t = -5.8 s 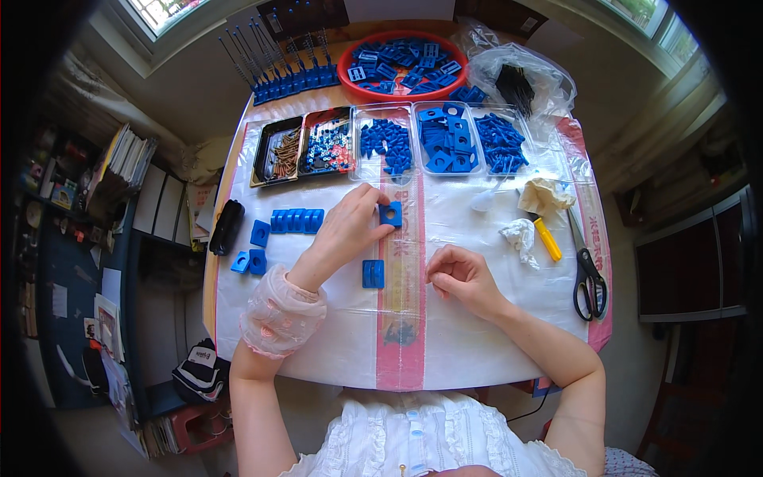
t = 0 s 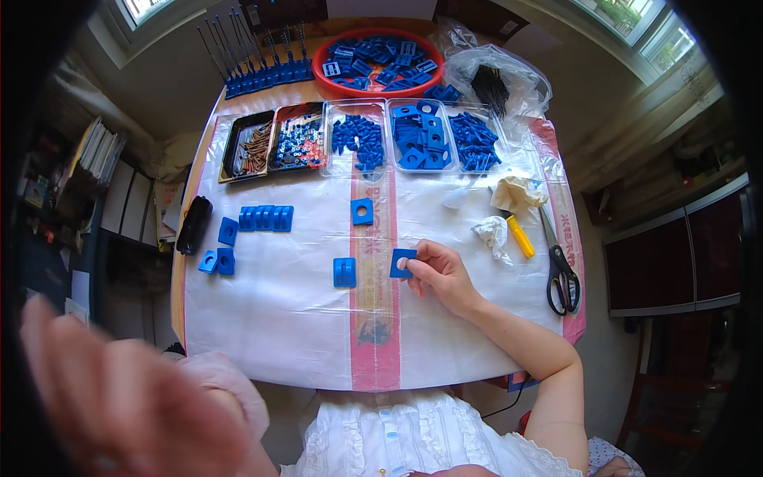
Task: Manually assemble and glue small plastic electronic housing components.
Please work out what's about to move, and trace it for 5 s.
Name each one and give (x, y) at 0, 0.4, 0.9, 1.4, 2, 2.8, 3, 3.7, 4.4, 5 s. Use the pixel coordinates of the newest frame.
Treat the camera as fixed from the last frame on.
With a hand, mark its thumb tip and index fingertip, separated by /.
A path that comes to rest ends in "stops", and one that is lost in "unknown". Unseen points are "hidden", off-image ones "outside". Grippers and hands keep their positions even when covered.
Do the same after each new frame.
blue ribbed plastic housing piece: (345, 272) (345, 272) (345, 273) (333, 261) stops
blue square plate with round hole: (403, 264) (407, 264) (403, 262) (405, 262) (405, 263) (400, 267) (401, 269) (400, 266) (395, 217) (625, 365)
right hand: (409, 263)/(406, 269) (412, 264)/(410, 269) (410, 264)/(408, 269) (412, 263)/(410, 268) (410, 263)/(408, 269) (407, 269)/(402, 271) (407, 271)/(404, 273) (408, 266)/(404, 270) (420, 251)/(416, 261) (387, 352)/(364, 325)

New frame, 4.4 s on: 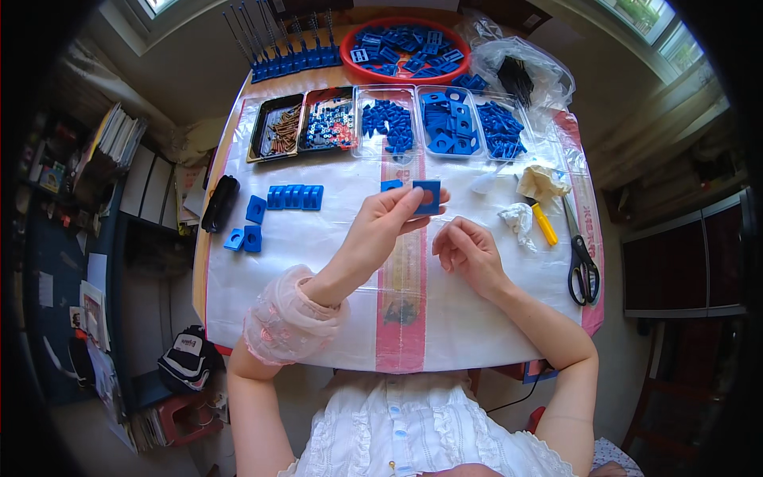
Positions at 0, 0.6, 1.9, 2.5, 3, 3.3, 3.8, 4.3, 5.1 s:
blue square plate with round hole: (426, 197) (642, 351) (411, 236) (435, 245) (428, 241) (428, 236) (427, 234) (433, 237) (427, 233)
small white glue bottle: (483, 182) (483, 182) (483, 182) (483, 182) (483, 182) (483, 182) (499, 177) (548, 191) (516, 213)
left hand: (422, 193)/(444, 197) (626, 346)/(626, 334) (407, 226)/(429, 228) (419, 233)/(445, 240) (416, 232)/(442, 237) (414, 227)/(442, 234) (414, 226)/(443, 233) (419, 229)/(448, 231) (414, 226)/(442, 229)
right hand: (448, 232)/(443, 242) (414, 329)/(391, 303) (445, 243)/(444, 227) (440, 264)/(437, 231) (481, 225)/(484, 202) (522, 188)/(530, 171) (495, 187)/(504, 175) (555, 196)/(546, 188) (530, 203)/(528, 213)

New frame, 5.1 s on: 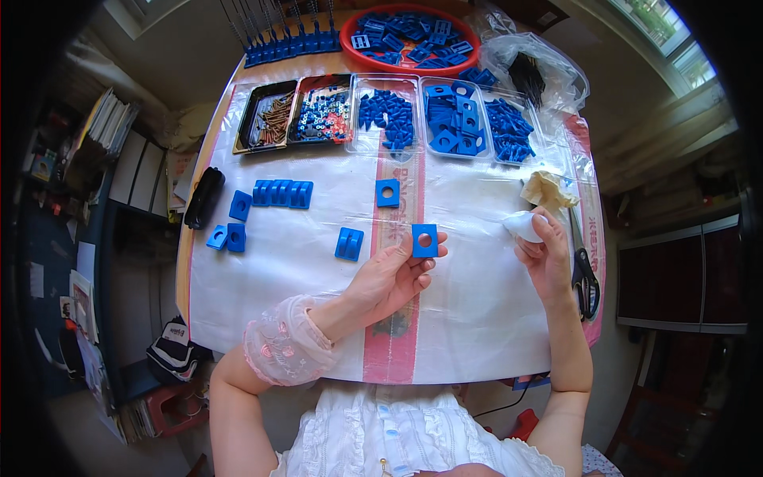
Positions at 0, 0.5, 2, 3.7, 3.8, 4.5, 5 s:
right hand: (538, 216)/(535, 226) (531, 223)/(533, 233) (527, 226)/(529, 233) stops

